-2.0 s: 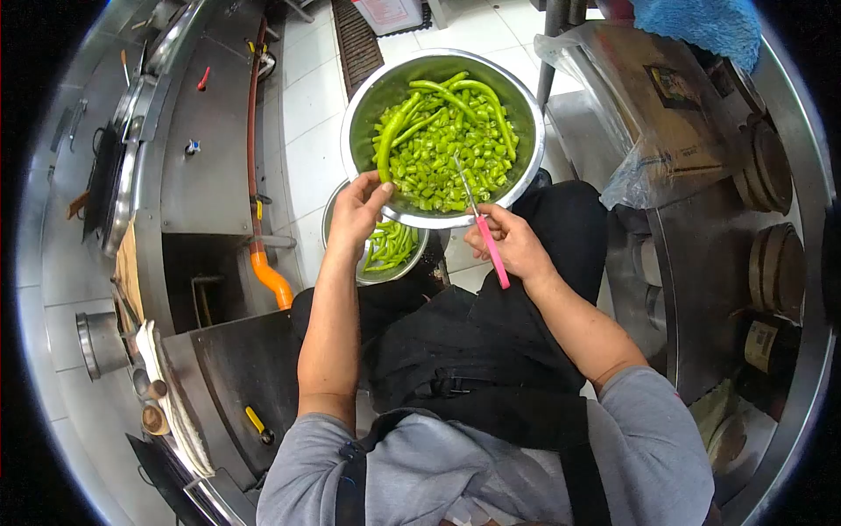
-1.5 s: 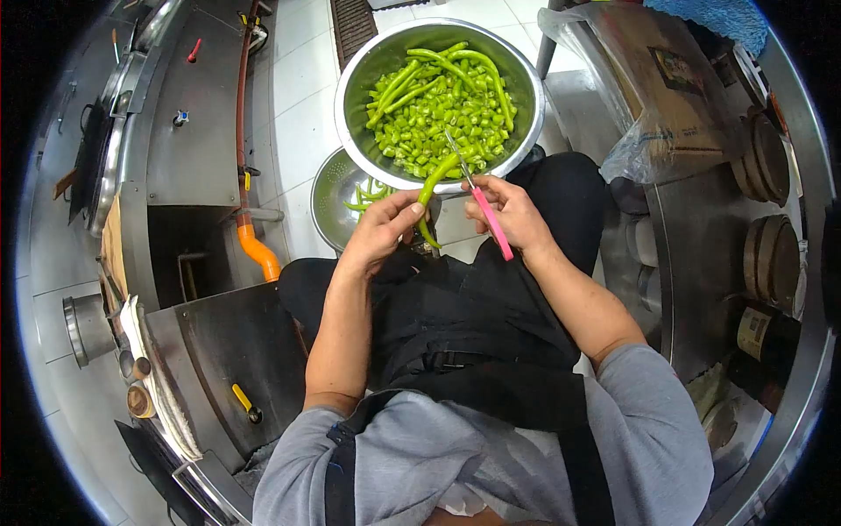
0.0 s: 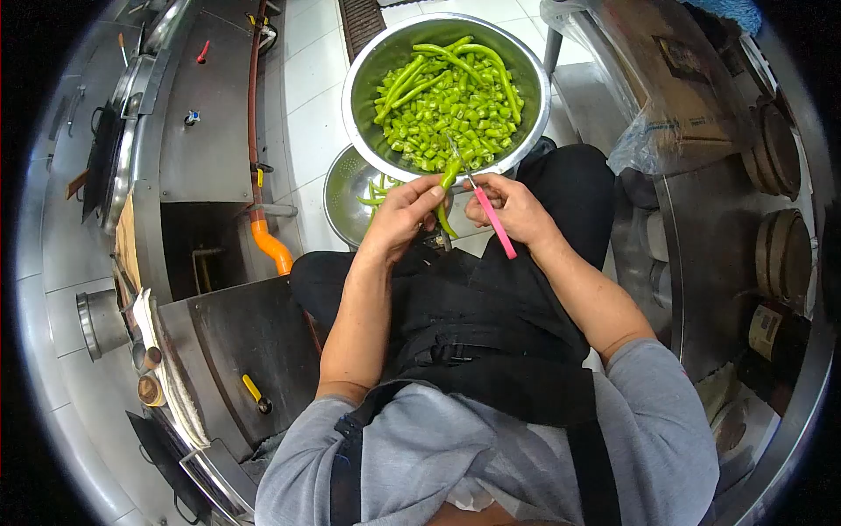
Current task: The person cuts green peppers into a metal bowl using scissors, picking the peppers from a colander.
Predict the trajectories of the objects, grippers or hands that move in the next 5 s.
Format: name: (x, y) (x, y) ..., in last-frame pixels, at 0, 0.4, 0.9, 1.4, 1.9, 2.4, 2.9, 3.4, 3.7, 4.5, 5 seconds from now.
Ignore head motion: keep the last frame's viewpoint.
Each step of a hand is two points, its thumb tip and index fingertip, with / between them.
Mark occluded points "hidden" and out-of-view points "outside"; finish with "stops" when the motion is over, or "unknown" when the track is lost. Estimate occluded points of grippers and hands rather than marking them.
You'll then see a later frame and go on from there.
pink-handled scissors: (482, 199) (477, 199) (480, 195) (478, 197) (474, 199) (477, 199) (476, 199) (474, 199) (477, 195) (479, 190) (488, 179)
curved green pepper: (444, 192) (427, 180) (433, 179) (445, 179) (442, 173) (433, 172) (446, 169) (428, 158) (446, 165) hidden hidden
left hand: (438, 187)/(447, 180) (423, 171)/(422, 160) (440, 191)/(431, 176) (444, 182)/(444, 176) (433, 180)/(431, 169) (429, 179)/(429, 174) (445, 178)/(445, 176) (423, 167)/(421, 162) (442, 174)/(440, 168) (439, 160)/(437, 154) (402, 108)/(396, 95)
right hand: (464, 212)/(464, 187) (463, 215)/(462, 192) (468, 205)/(470, 188) (465, 211)/(467, 189) (462, 216)/(463, 187) (463, 211)/(467, 200) (462, 211)/(463, 189) (461, 213)/(460, 191) (462, 210)/(465, 190) (466, 202)/(471, 192) (474, 189)/(479, 179)

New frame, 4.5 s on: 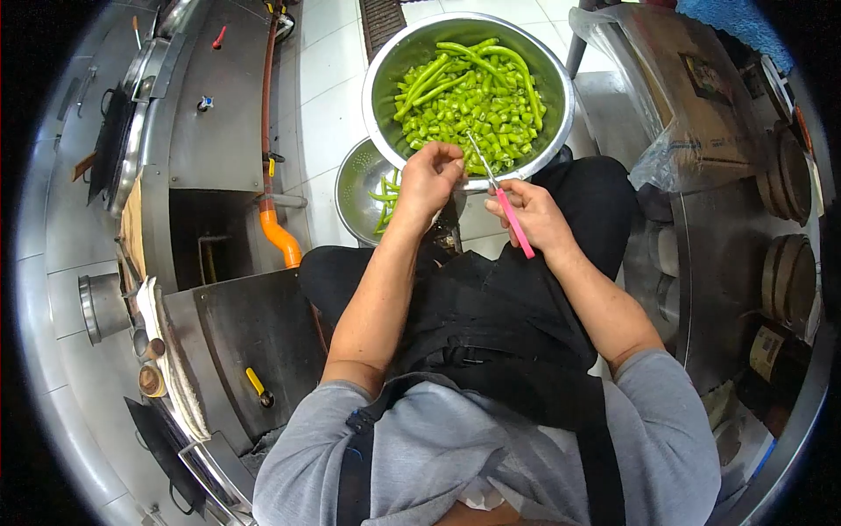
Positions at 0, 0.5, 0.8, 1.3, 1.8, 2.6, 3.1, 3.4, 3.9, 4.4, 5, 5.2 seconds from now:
slender green pepper: (440, 89) (447, 85) (445, 104) (455, 172) (459, 174) (447, 162) (458, 165) (455, 162) (449, 158) (465, 164) hidden hidden
left hand: (461, 163)/(459, 157) (424, 106)/(418, 93) (426, 127)/(418, 125) (439, 187)/(437, 183) (451, 185)/(451, 181) (443, 170)/(441, 167) (455, 171)/(455, 171) (450, 168)/(449, 163) (448, 168)/(442, 165) (466, 171)/(459, 164) (416, 102)/(409, 93) (416, 107)/(409, 98)
right hand: (487, 208)/(491, 197) (496, 195)/(500, 184) (496, 195)/(498, 175) (493, 205)/(493, 193) (488, 206)/(489, 192) (485, 212)/(487, 199) (486, 212)/(487, 199) (481, 215)/(483, 199) (483, 215)/(485, 202) (485, 216)/(484, 204) (491, 202)/(493, 186) (493, 199)/(493, 181)

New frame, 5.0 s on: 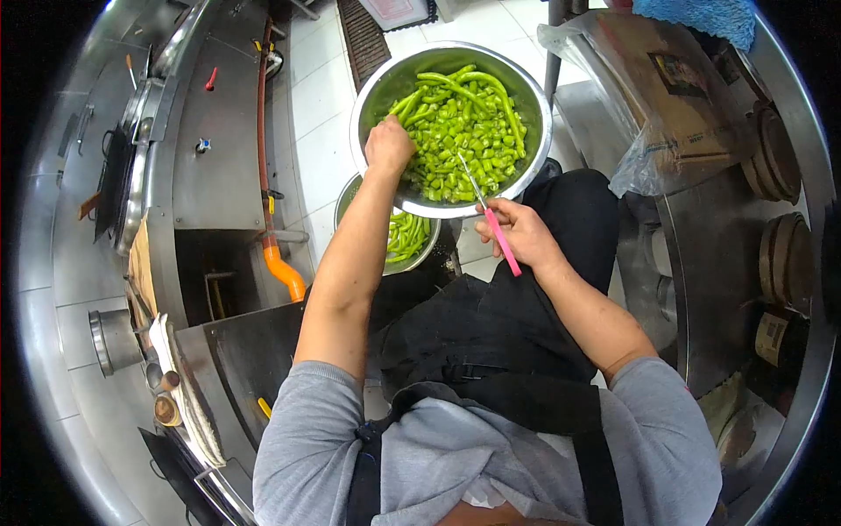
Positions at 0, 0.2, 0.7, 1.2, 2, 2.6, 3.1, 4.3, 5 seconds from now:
pink-handled scissors: (489, 214) (492, 214) (491, 217) (488, 220) (485, 221) stops
long green pepper: (409, 108) (417, 113) (439, 210) (442, 213) (426, 196) (434, 195) (447, 211) (448, 204) (452, 202)
left hand: (401, 136)/(393, 127) (400, 141)/(393, 133) (425, 228)/(429, 217) (435, 225)/(440, 216) (431, 202)/(430, 193) (434, 212)/(429, 195) (442, 224)/(445, 208) (447, 208)/(443, 200) (453, 208)/(447, 199)
right hand: (476, 228)/(478, 212) (477, 225)/(478, 207) (478, 229)/(478, 219) (473, 234)/(474, 218) (472, 236)/(474, 224) (469, 239)/(470, 220) (469, 236)/(471, 217) (467, 247)/(467, 223) (470, 244)/(469, 220)

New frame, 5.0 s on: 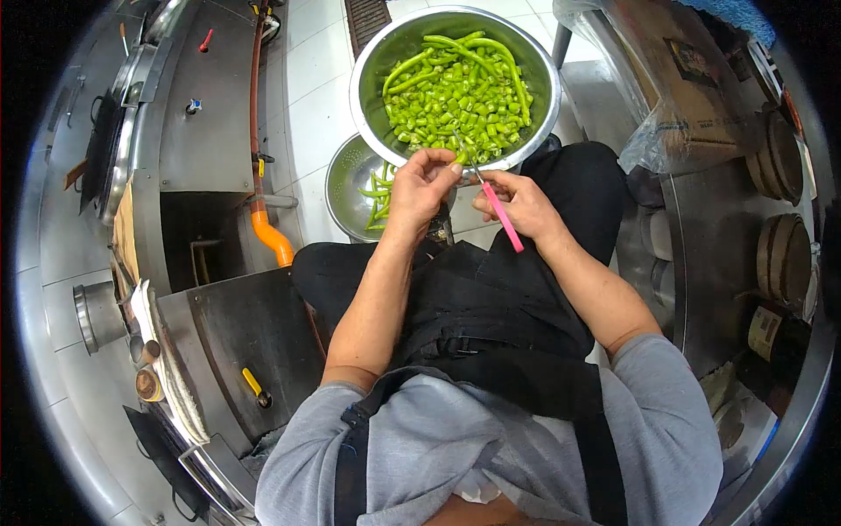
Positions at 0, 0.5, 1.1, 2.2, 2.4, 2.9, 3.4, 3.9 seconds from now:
pink-handled scissors: (488, 191) (484, 193) (490, 184) (509, 177) (511, 168) (525, 141) (483, 96) (353, 115)
large metal bowl: (455, 92) (455, 92) (455, 92) (392, 130) (392, 128) (440, 102) (395, 96) (345, 112)
left hand: (457, 167)/(452, 158) (442, 156)/(435, 151) (448, 154)/(444, 151) (329, 173)/(321, 165) (326, 168)/(319, 159) (359, 129)/(350, 115) (342, 111)/(320, 91) (364, 145)/(364, 110)
right hand: (473, 206)/(472, 182) (468, 207)/(467, 187) (476, 196)/(479, 187) (497, 195)/(495, 167) (501, 188)/(496, 159) (510, 152)/(513, 136) (462, 116)/(475, 84) (339, 132)/(346, 100)

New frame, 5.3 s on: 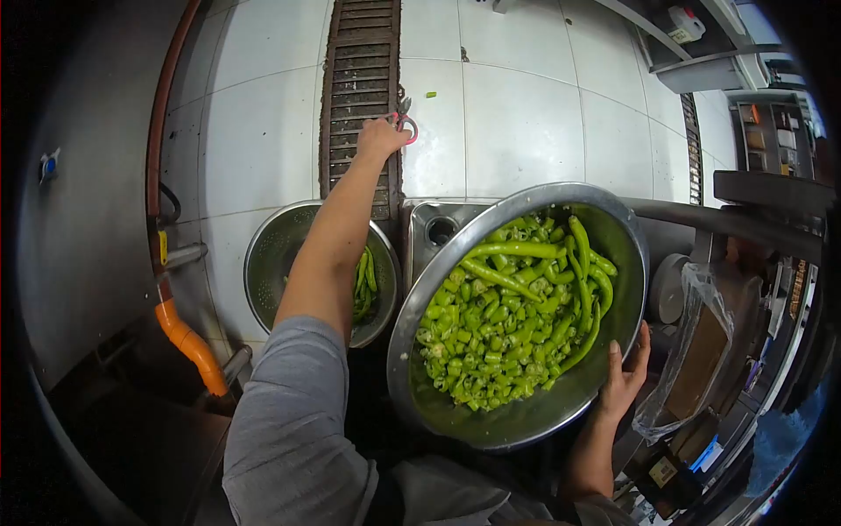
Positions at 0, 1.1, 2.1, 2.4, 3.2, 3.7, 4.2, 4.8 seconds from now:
pink-handled scissors: (402, 121) (372, 141) (581, 129) (622, 101) (710, 266) (705, 285) (684, 390) (639, 431)
large metal bowl: (518, 316) (520, 316) (492, 336) (499, 319) (526, 322) stops
small green pepper piece: (431, 95) (384, 140) (343, 147) (343, 147) hidden hidden hidden hidden
left hand: (408, 133)/(382, 128) (370, 149)/(372, 169) (477, 113)/(483, 114) (531, 195)/(555, 113) (388, 137)/(383, 137) (360, 138)/(352, 137) (237, 254)/(238, 257) (261, 340)/(261, 345)
right hand: (615, 344)/(641, 322) (612, 344)/(638, 323) (642, 187)/(624, 172) (670, 145)/(659, 131) (715, 291)/(717, 277) (713, 312)/(712, 300) (691, 415)/(687, 403) (645, 445)/(642, 436)

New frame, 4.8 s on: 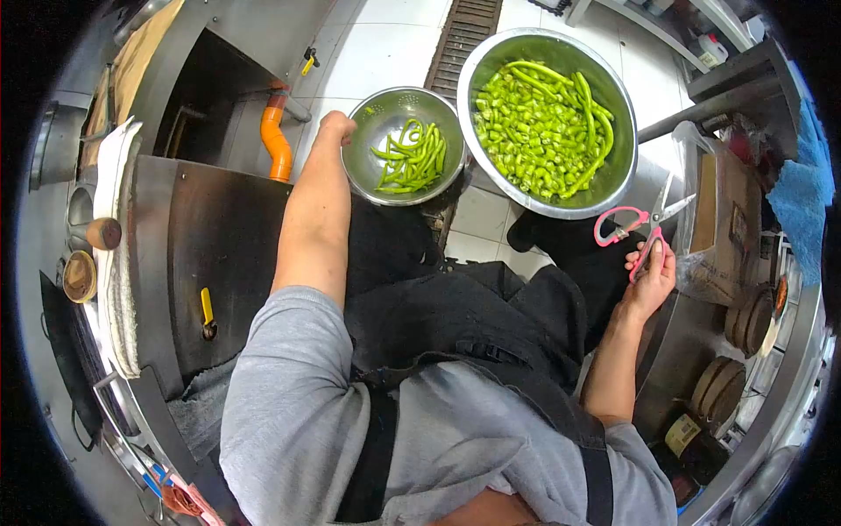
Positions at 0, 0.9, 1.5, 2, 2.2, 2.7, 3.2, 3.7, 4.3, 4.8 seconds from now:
pink-handled scissors: (649, 224) (510, 244) (631, 196) (623, 201) (606, 210) (575, 241) (569, 242) (571, 234) (572, 228) (565, 229)
thick green pepper: (537, 68) (537, 68) (548, 72) (542, 83) (555, 122) (555, 143) (531, 161) (524, 182) stops
left hand: (352, 129)/(348, 136) (513, 219)/(518, 206) (546, 77)/(538, 57) (542, 92)/(535, 77) (558, 144)/(550, 137) (565, 180)/(560, 172) (573, 197)/(565, 181) (527, 180)/(519, 169) (524, 188)/(517, 177) (530, 185)/(523, 178)
right hand: (660, 244)/(656, 240) (524, 276)/(526, 256) (617, 216)/(626, 187) (621, 203)/(615, 184) (602, 216)/(594, 194) (562, 248)/(567, 223) (554, 254)/(564, 225) (560, 243)/(562, 227) (564, 235)/(562, 220) (556, 235)/(556, 215)

